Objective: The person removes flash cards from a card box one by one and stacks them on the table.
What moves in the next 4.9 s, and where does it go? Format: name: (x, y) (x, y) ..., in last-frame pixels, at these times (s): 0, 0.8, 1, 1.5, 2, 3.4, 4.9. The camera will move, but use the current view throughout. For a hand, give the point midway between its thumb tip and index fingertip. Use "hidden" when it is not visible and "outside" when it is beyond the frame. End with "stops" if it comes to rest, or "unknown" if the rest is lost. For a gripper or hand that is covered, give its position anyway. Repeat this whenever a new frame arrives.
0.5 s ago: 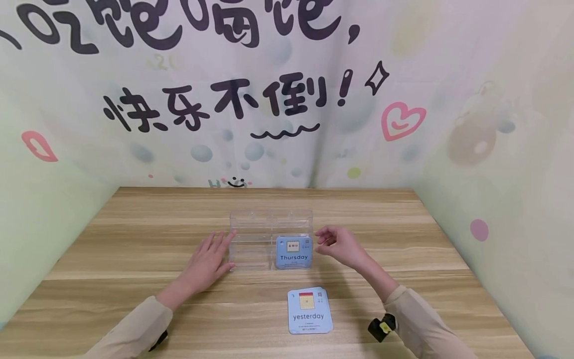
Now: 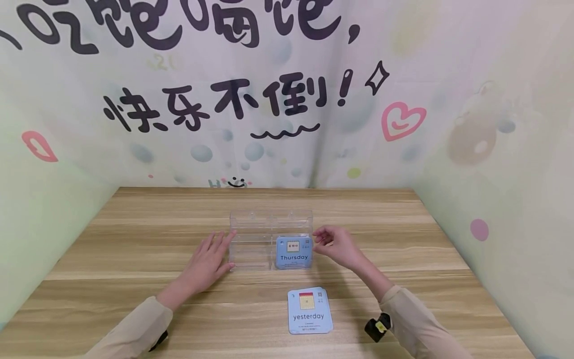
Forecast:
blue Thursday flash card: (294, 253) (294, 253) (294, 253) (294, 253) (294, 254) (296, 250) (302, 266)

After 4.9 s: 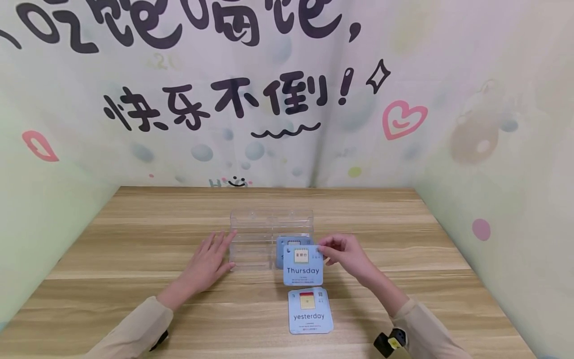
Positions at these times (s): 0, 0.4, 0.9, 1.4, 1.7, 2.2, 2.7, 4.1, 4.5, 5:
blue Thursday flash card: (303, 265) (306, 274) (307, 285) (309, 294) (310, 299) (309, 307) (309, 307) (309, 309) (307, 312) (302, 315)
right hand: (317, 249) (319, 256) (319, 268) (321, 277) (322, 281) (321, 286) (320, 287) (321, 291) (326, 290) (328, 281)

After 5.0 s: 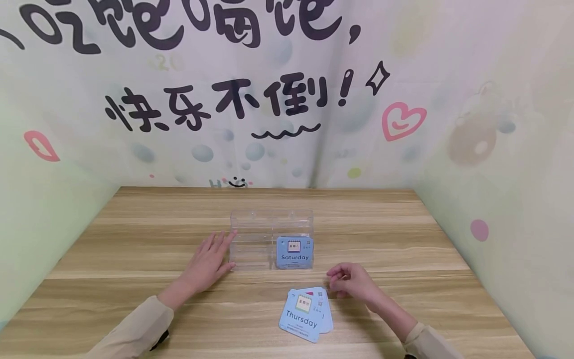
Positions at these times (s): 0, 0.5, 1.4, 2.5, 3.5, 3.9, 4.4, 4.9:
right hand: (328, 281) (328, 270) (324, 250) (316, 244) (310, 242) stops

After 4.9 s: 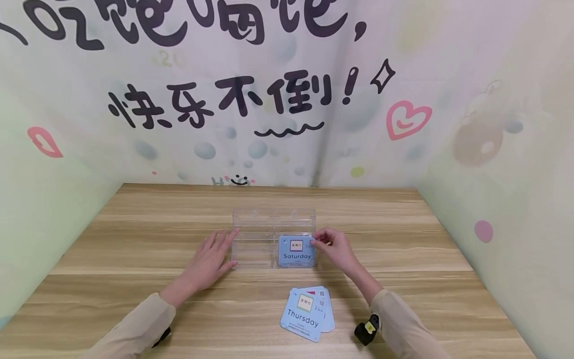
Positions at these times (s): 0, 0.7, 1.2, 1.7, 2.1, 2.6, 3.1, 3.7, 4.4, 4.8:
blue Saturday flash card: (297, 251) (298, 248) (298, 244) (300, 245) (298, 255) (300, 271) (304, 277) (306, 290) (309, 301) (311, 306)
right hand: (311, 240) (314, 237) (315, 233) (318, 233) (316, 242) (317, 255) (320, 260) (321, 273) (323, 283) (324, 286)

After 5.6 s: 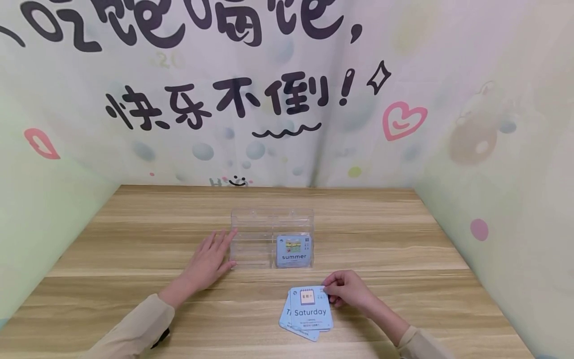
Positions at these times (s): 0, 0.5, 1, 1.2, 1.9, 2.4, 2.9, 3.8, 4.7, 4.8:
right hand: (322, 288) (323, 288) (327, 287) (328, 286) (330, 280) (329, 272) (325, 263) (316, 249) (312, 242) (312, 241)

